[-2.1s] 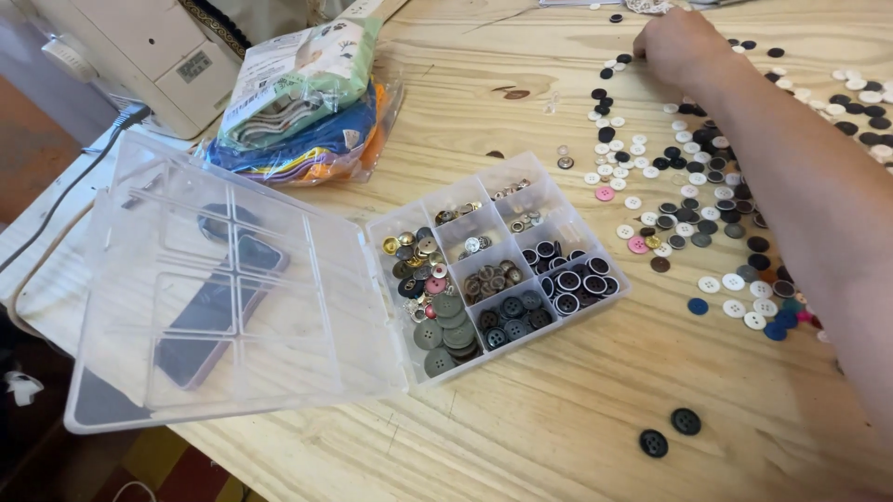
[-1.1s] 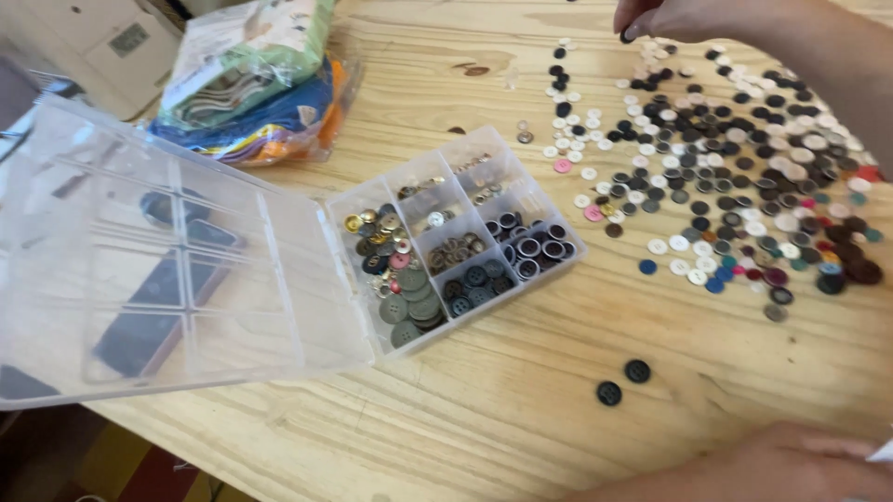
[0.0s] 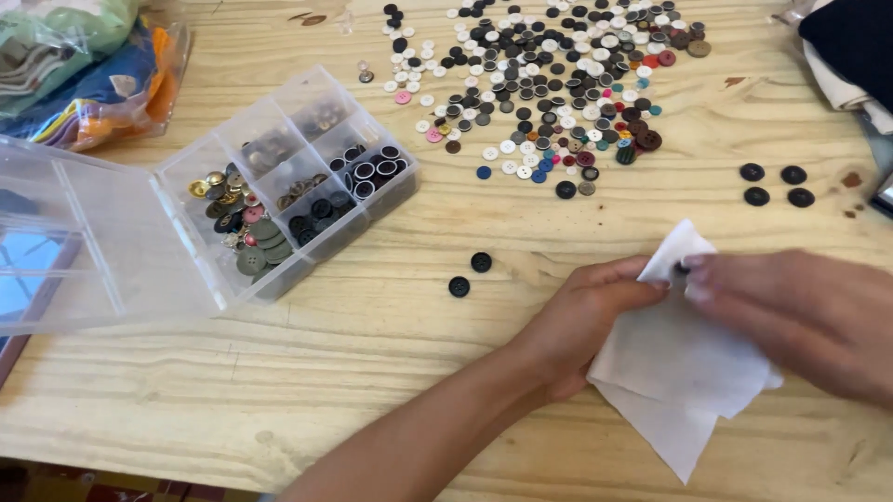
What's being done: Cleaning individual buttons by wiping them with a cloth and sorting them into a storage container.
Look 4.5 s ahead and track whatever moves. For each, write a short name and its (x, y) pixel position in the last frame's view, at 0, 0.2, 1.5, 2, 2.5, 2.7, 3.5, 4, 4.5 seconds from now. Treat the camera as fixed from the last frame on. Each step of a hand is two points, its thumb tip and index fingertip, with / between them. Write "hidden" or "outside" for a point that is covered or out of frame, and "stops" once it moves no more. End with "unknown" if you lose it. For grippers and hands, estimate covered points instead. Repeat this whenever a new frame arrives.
white cloth: (677, 356) (669, 362) (647, 338) (645, 341) (633, 335) (625, 336) (650, 345) (659, 347) (677, 366)
black button: (682, 268) (679, 292) hidden hidden hidden hidden (678, 285) (681, 282) hidden
left hand: (666, 287)/(686, 279) (637, 257)/(683, 268) (648, 287)/(654, 276) (652, 274)/(662, 282) (641, 275)/(645, 268) (637, 263)/(636, 290) (667, 286)/(664, 291) (652, 293)/(667, 284) (678, 315)/(671, 298)
right hand: (744, 297)/(703, 271) (744, 362)/(684, 331) (706, 305)/(681, 297) (703, 306)/(675, 285) (699, 306)/(671, 284) (693, 306)/(664, 281) (689, 297)/(682, 265) (684, 300)/(692, 266) (686, 316)/(704, 289)

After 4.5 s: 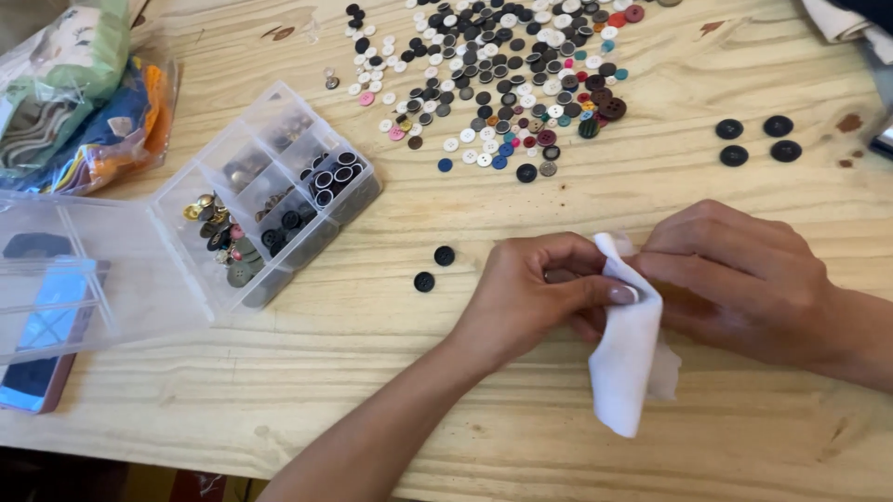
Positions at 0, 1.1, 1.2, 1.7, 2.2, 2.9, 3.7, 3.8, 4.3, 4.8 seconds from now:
white cloth: (628, 342) (605, 331) (606, 336) (602, 338) (592, 337) (599, 335) (610, 333) (614, 332) (596, 319) (610, 333)
black button: hidden hidden hidden hidden (609, 281) (618, 281) (618, 272) (618, 271) (617, 266) (622, 264)
left hand: (625, 290)/(623, 272) (616, 281)/(615, 272) (631, 295)/(616, 280) (626, 285)/(613, 268) (621, 293)/(597, 283) (608, 270)/(610, 270) (618, 273)/(625, 293) (613, 270)/(632, 271) (611, 269)/(597, 257) (614, 270)/(615, 264)
right hand: (625, 291)/(641, 262) (625, 262)/(610, 260) (624, 267)/(608, 262) (629, 256)/(605, 260) (630, 259)/(601, 251) (634, 280)/(612, 260) (627, 266)/(612, 248) (632, 258)/(610, 246) (623, 282)/(637, 262) (634, 269)/(629, 252)

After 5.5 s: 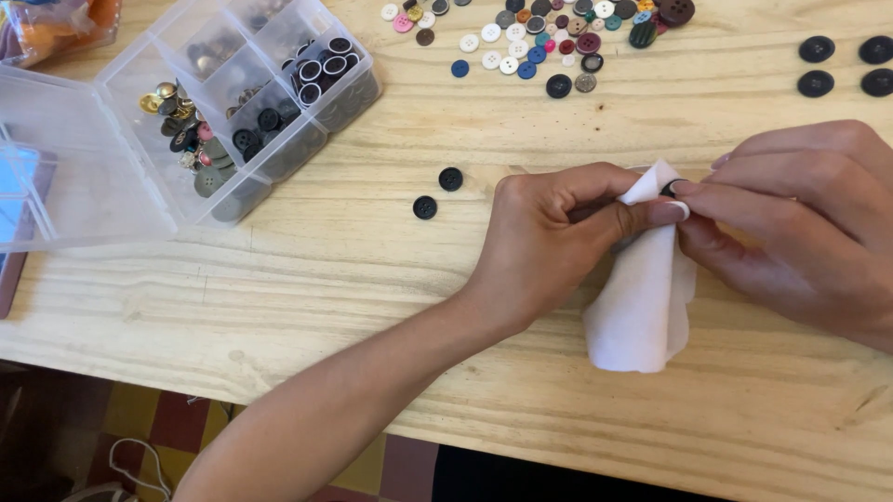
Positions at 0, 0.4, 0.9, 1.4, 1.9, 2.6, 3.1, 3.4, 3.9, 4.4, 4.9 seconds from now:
white cloth: (642, 279) (638, 286) (631, 288) (636, 292) (633, 290) (625, 286) (634, 270) (623, 271) (655, 169) (727, 244) (674, 352)
black button: (671, 190) (657, 209) (652, 212) (655, 217) (654, 217) (671, 219) (767, 46) (773, 41) stops
left hand: (668, 207)/(671, 197) (686, 241)/(682, 227) (687, 244)/(679, 229) (692, 253)/(688, 233) (688, 253)/(681, 229) (653, 217)/(670, 214) (647, 196)/(660, 187) (587, 225)/(667, 181) (645, 155)/(633, 94) (659, 215)/(627, 209) (681, 299)/(714, 267)
right hand: (676, 198)/(684, 183) (674, 214)/(678, 197) (669, 211)/(673, 203) (668, 214)/(676, 205) (658, 215)/(672, 204) (663, 199)/(682, 205) (770, 40)/(757, 27) (750, 61)/(748, 22) (683, 174)/(670, 92) (834, 255)/(790, 215) (727, 198)/(693, 179)

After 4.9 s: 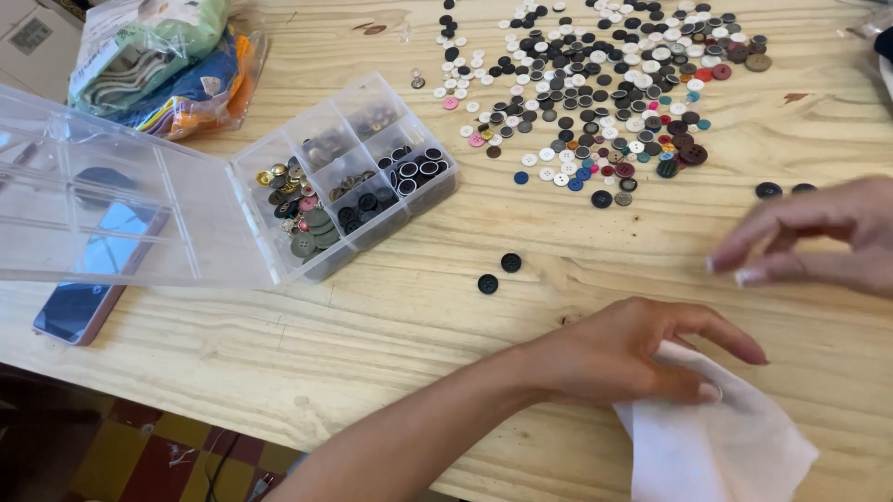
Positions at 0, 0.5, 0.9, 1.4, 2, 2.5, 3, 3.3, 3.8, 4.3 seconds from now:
white cloth: (712, 432) (696, 382) (656, 368) (673, 364) (682, 352) (681, 352) (656, 346) (663, 351) (663, 337) (651, 317)
black button: (601, 199) (630, 260) (665, 332) (680, 313) hidden hidden (644, 299) hidden hidden hidden
left hand: (715, 386)/(741, 361) (689, 328)/(665, 321) (662, 277)/(644, 279) (631, 314)/(655, 284) (682, 325)/(694, 310) (678, 312)/(677, 305) (659, 316)/(668, 301) (638, 296)/(658, 302) (666, 309)/(653, 298) (614, 280)/(632, 282)
right hand: (742, 306)/(713, 287) (622, 216)/(603, 208) (722, 361)/(680, 335) (745, 379)/(687, 344) (718, 337)/(729, 331) (710, 313)/(690, 301) (699, 311)/(685, 303) (701, 302)/(687, 297) (695, 301)/(687, 294) (695, 293)/(670, 285)

